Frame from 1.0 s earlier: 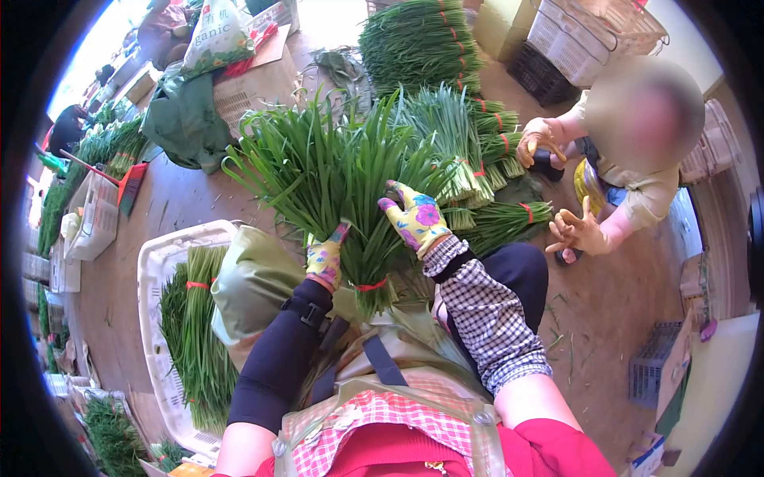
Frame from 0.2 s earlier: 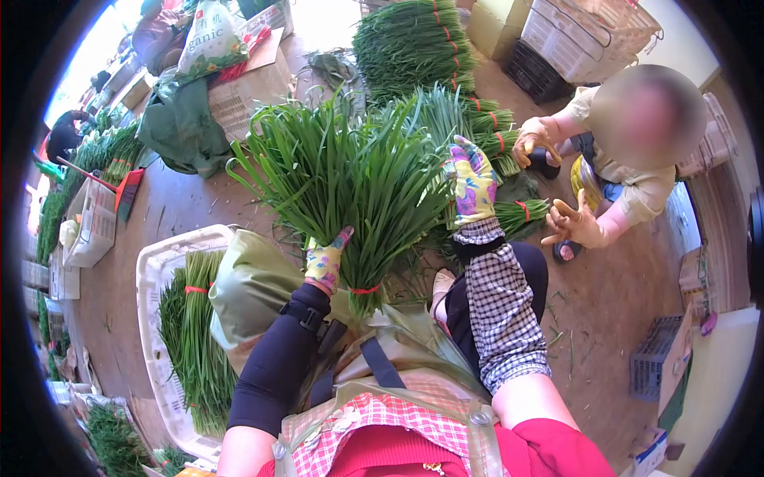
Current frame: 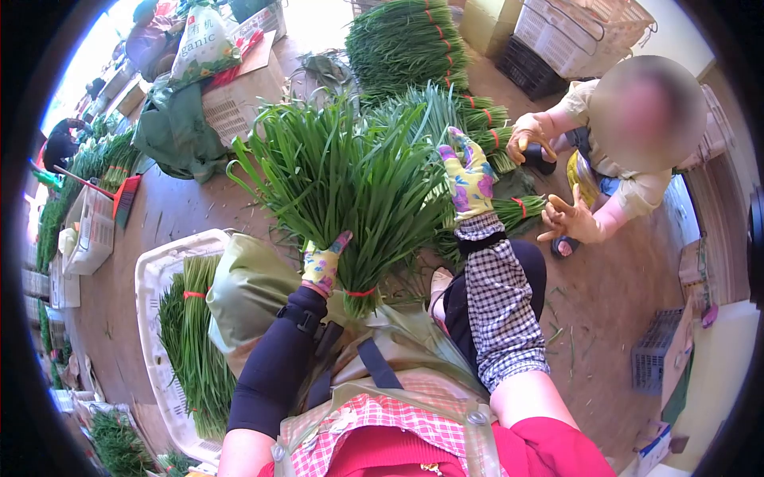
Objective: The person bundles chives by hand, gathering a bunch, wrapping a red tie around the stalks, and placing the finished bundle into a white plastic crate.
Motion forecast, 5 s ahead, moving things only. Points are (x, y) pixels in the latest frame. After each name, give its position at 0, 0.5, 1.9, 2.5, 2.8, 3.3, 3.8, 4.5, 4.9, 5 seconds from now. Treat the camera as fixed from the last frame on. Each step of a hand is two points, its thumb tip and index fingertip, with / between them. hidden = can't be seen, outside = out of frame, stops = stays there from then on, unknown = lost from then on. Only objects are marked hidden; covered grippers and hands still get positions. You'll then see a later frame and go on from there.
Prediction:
chive bundle with red tie: (346, 199) (350, 201) (343, 202) (341, 204) (332, 202) (320, 209) (318, 204) (323, 200) (338, 190) (320, 195)
left hand: (346, 238)/(339, 222) (353, 239)/(344, 223) (351, 238)/(342, 223) (331, 230)/(343, 227) (331, 245)/(333, 222) (302, 219)/(320, 219) (299, 217)/(318, 213) (303, 222)/(310, 210) (321, 218)/(317, 215) (317, 219)/(323, 211)
right hand: (444, 147)/(453, 130) (445, 149)/(445, 144) (401, 169)/(396, 172) (351, 237)/(350, 234) (378, 243)/(379, 236) (369, 276)/(392, 247) (355, 276)/(376, 210) (358, 260)/(379, 199) (359, 237)/(372, 202) (354, 248)/(360, 208)

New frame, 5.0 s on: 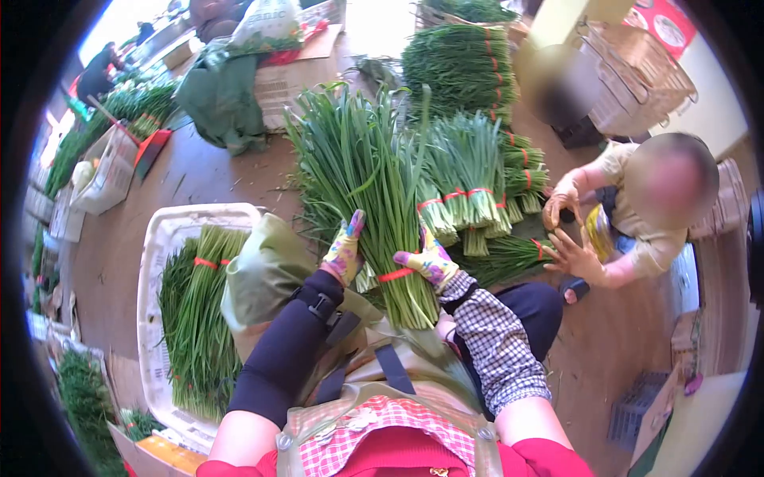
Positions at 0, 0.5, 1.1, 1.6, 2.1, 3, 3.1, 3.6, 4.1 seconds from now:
chive bundle with red tie: (370, 197) (373, 197) (385, 203) (386, 199) (385, 197) (382, 195) (383, 197) (395, 199) (397, 203)
left hand: (361, 219)/(365, 213) (374, 230)/(371, 221) (368, 230)/(373, 225) (370, 230)/(373, 224) (363, 228)/(371, 225) (367, 229)/(367, 220) (369, 229)/(368, 221) (382, 238)/(380, 223) (380, 240)/(376, 227)
right hand: (396, 256)/(405, 219) (381, 242)/(415, 201) (407, 226)/(419, 207) (405, 226)/(415, 206) (401, 226)/(417, 205) (437, 197)/(460, 188) (455, 190)/(471, 182) (462, 183)/(467, 181) (479, 183)/(475, 184)

